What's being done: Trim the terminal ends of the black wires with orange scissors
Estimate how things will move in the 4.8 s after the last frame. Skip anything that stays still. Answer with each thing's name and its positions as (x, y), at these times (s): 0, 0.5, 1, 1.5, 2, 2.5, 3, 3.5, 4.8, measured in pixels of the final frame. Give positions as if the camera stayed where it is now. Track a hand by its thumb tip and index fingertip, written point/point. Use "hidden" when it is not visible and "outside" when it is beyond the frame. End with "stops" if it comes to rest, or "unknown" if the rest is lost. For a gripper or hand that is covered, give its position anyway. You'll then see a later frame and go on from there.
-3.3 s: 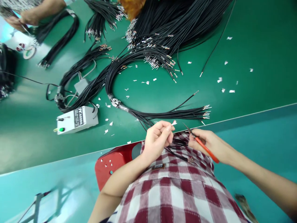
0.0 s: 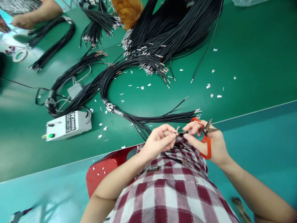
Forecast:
orange-handled scissors: (204, 135) (190, 134) (193, 138) (206, 130) (208, 130) (208, 152) (204, 155) (204, 154) (232, 154)
single black wire: (177, 133) (174, 130) (173, 129) (181, 132) (186, 131) (182, 128) (184, 129) (185, 130) hidden
left hand: (179, 133)/(176, 134) (178, 132)/(173, 134) (177, 129)/(173, 131) (184, 135)/(184, 129) (188, 131)/(187, 133) (185, 125)/(179, 127) (186, 127)/(181, 129) (185, 132)/(183, 134) (187, 141)/(192, 141)
right hand: (185, 134)/(193, 135) (177, 131)/(182, 135) (183, 135)/(186, 136) (188, 129)/(197, 132) (189, 129)/(199, 130) (203, 141)/(196, 158) (195, 142)/(197, 163) (194, 143)/(200, 162) (209, 143)/(217, 147)

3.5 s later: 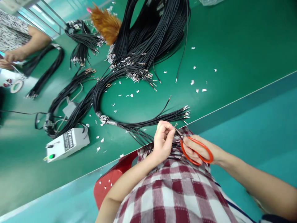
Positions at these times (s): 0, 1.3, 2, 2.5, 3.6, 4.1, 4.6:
orange-handled scissors: (194, 147) (215, 143) (196, 142) (191, 142) (189, 139) (190, 137) (200, 157)
single black wire: hidden (181, 136) (176, 140) (173, 139) (172, 141) (171, 139) (171, 135)
left hand: (173, 130)/(173, 132) (176, 138)/(180, 137) (175, 143)/(175, 143) (174, 139)/(175, 142) (175, 143)/(172, 143) (174, 139)/(174, 144) (175, 136)/(174, 139)
right hand: (182, 139)/(192, 156) (193, 136)/(202, 139) (183, 140)/(188, 140) (178, 139)/(182, 139) (177, 137)/(182, 137) (175, 135)/(182, 136) (183, 154)/(194, 157)

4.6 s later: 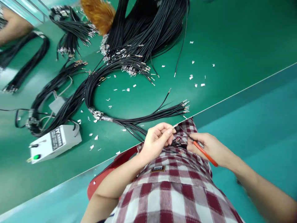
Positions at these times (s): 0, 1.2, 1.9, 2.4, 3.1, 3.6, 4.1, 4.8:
orange-handled scissors: (201, 149) (196, 147) (195, 143) (199, 144) (201, 103) (194, 121) (196, 128) (183, 128)
single black wire: (173, 128) (174, 129) (177, 141) (176, 132) (176, 125) (173, 124) (169, 122) (165, 125)
left hand: (177, 128)/(175, 133) (176, 129)/(174, 133) (181, 147)/(185, 151) (175, 135)/(176, 135) (179, 128)/(177, 128) (175, 125)/(173, 114) (173, 123)/(173, 118) (167, 124)/(170, 118)
right hand: (184, 147)/(194, 150) (181, 146)/(195, 149) (186, 144)/(194, 145) (189, 151)/(193, 145) (189, 98)/(192, 98) (176, 121)/(186, 122) (180, 126)/(185, 124) (177, 126)/(187, 128)

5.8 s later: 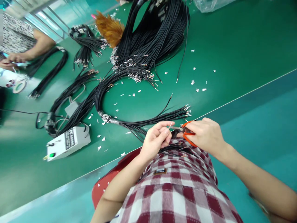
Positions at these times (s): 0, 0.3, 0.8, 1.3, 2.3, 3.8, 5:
orange-handled scissors: (187, 133) (185, 134) (199, 118) (210, 134) (206, 122) (201, 137) (193, 134)
single black wire: (168, 129) (167, 127) (174, 131) (177, 133) hidden hidden hidden
single black wire: hidden hidden hidden hidden (165, 109) (179, 134) (177, 136)
left hand: (170, 128)/(174, 124) (169, 126)/(171, 122) (177, 133)/(174, 133) (180, 135)/(178, 139) (166, 110)/(166, 109) (179, 137)/(180, 138) (177, 138)/(178, 139)
right hand: (179, 131)/(189, 131) (176, 137)/(188, 140) (183, 117)/(187, 121) (196, 127)/(200, 132) (191, 120)/(196, 121) (186, 135)/(190, 136) (184, 130)/(185, 134)

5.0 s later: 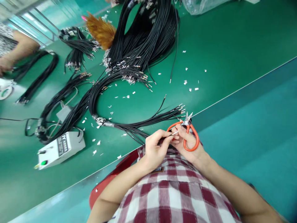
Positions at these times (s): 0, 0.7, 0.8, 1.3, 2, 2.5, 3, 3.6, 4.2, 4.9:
orange-handled scissors: (187, 132) (190, 134) (189, 134) (185, 131) (193, 136) (195, 133) (194, 135) (190, 128) (187, 143) (187, 138)
single black wire: (172, 134) (169, 132) (169, 132) (167, 130) (171, 132) (171, 134) (172, 131) (170, 130) (164, 125) (168, 126)
left hand: (172, 137)/(172, 138) (171, 134)/(169, 137) (171, 134)/(170, 137) (169, 130)/(168, 135) (171, 133)/(168, 135) (168, 134)/(173, 135) (174, 131)/(171, 133) (171, 131)/(170, 132) (168, 125)/(164, 127) (172, 125)/(166, 129)
right hand: (177, 128)/(179, 132) (175, 132)/(179, 133) (175, 132)/(181, 131) (171, 129)/(178, 130) (178, 133)/(183, 138) (178, 131)/(181, 133) (177, 131)/(187, 133) (173, 128)/(182, 126) (174, 142)/(184, 144) (170, 139)/(184, 142)

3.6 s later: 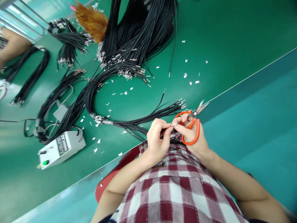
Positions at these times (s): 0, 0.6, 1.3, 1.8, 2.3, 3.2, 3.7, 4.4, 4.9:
orange-handled scissors: (191, 124) (189, 139) (188, 134) (186, 135) (188, 138) (188, 120) (189, 121) (189, 121) (194, 128)
single black wire: (171, 126) (164, 121) (168, 122) (167, 122) (167, 124) (169, 125) (168, 125) (169, 125) (175, 133)
left hand: (172, 127)/(171, 129) (168, 122)/(164, 123) (172, 121)/(166, 125) (172, 123)/(166, 126) (169, 123)/(165, 126) (172, 127)/(169, 129) (169, 123)/(168, 127) (172, 123)/(169, 128) (176, 131)/(177, 137)
right hand: (174, 124)/(183, 122) (175, 138)/(185, 140) (171, 135)/(185, 137) (170, 133)/(185, 137) (172, 134)/(187, 138) (171, 124)/(180, 120) (171, 123)/(181, 121) (171, 122)/(180, 119) (181, 129)/(184, 130)

